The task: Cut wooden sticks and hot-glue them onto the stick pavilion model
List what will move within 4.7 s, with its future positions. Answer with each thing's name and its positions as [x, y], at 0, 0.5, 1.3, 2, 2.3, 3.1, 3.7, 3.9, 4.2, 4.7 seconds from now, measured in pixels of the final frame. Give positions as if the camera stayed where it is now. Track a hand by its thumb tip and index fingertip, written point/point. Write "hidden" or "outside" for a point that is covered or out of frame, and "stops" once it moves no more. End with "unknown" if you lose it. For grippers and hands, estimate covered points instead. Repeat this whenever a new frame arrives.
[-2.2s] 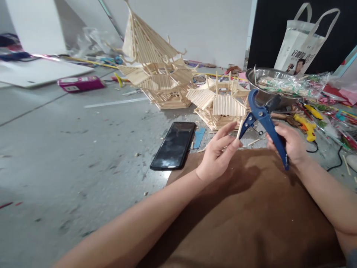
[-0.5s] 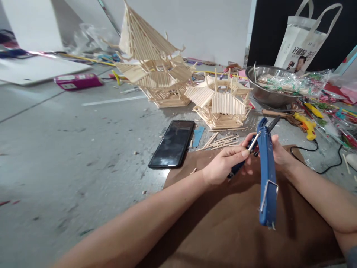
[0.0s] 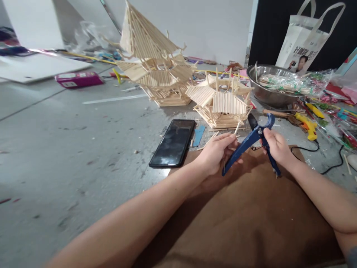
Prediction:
blue pipe cutter: [258, 137] [255, 141] [258, 152] [260, 153] [260, 151] [262, 153] [261, 153] [263, 156] [258, 149] [263, 157]
short wooden stick: [237, 130] [239, 135] [245, 140] [247, 144] [247, 143] [248, 144] [247, 144] [249, 146] [244, 140] [249, 146]
left hand: [237, 138]/[235, 145] [240, 141]/[238, 150] [245, 147]/[243, 158] [245, 151]/[246, 162] [245, 151]/[246, 161] [245, 152]/[245, 162] [245, 151]/[244, 162] [247, 153]/[245, 164] [242, 148]/[242, 158] [248, 151]/[246, 162]
right hand: [265, 129]/[262, 143] [274, 126]/[276, 139] [257, 140]/[256, 139] [264, 130]/[266, 135] [264, 136]/[265, 139] [276, 122]/[275, 128] [268, 133]/[270, 138] [275, 124]/[278, 134] [276, 123]/[275, 121] [275, 131]/[271, 137]

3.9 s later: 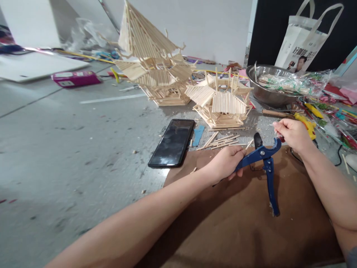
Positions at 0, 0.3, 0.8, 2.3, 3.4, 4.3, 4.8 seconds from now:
blue pipe cutter: [262, 156] [257, 149] [262, 157] [262, 135] [264, 148] [263, 152] [261, 147]
short wooden stick: [248, 146] [244, 140] [249, 146] [251, 135] [249, 144] [247, 147] [245, 144]
left hand: [247, 153]/[245, 163] [242, 148]/[241, 157] [247, 151]/[246, 162] [248, 146]/[247, 157] [248, 151]/[251, 158] [247, 154]/[251, 162] [245, 149]/[246, 157]
right hand: [274, 124]/[277, 134] [275, 123]/[274, 121] [274, 131]/[270, 137] [246, 151]/[258, 127] [276, 127]/[270, 126] [276, 133]/[274, 136] [281, 123]/[278, 123]

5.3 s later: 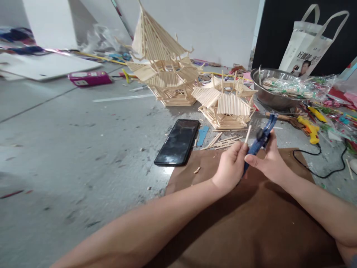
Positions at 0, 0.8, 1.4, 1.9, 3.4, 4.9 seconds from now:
blue pipe cutter: [261, 140] [277, 135] [264, 137] [259, 144] [255, 145] [256, 146]
short wooden stick: [247, 136] [256, 151] [246, 139] [248, 142] [246, 143] [247, 146]
left hand: [249, 146]/[246, 157] [256, 157]/[253, 167] [244, 145]/[246, 145] [243, 147]/[248, 146] [242, 149]/[249, 146] [244, 149]/[246, 156]

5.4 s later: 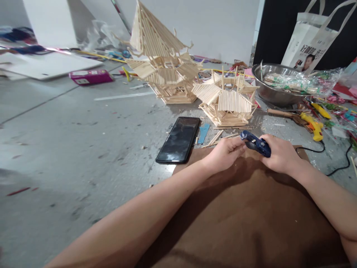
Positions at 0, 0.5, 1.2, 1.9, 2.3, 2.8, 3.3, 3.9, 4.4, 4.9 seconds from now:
left hand: [246, 148]/[251, 154] [246, 149]/[251, 153] [245, 147]/[249, 151] [243, 145]/[248, 147] [247, 147]/[246, 158] [246, 148]/[243, 159] [247, 148]/[244, 159] [246, 146]/[250, 149] [240, 144]/[246, 145] [246, 146]/[245, 154]

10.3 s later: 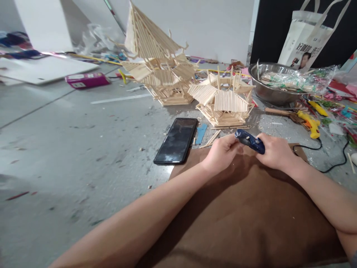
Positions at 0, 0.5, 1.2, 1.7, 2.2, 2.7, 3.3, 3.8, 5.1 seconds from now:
blue pipe cutter: [251, 141] [254, 142] [254, 143] [255, 144] [256, 141] [267, 135] [267, 135] [267, 137] [267, 123]
short wooden stick: [241, 141] [246, 142] [245, 142] [243, 144] [246, 141] [246, 142] [248, 148] [245, 144] [247, 143]
left hand: [241, 145]/[243, 149] [246, 143]/[244, 152] [245, 145]/[243, 158] [242, 146]/[243, 156] [250, 146]/[245, 157] [244, 145]/[243, 150] [243, 153]/[240, 155] [243, 148]/[241, 150] [252, 146]/[252, 154]
right hand: [258, 151]/[258, 144] [256, 152]/[255, 140] [254, 152]/[256, 142] [253, 151]/[260, 140] [262, 153]/[253, 140] [261, 142]/[269, 131] [250, 147]/[255, 155] [261, 147]/[270, 142] [266, 138]/[263, 130]

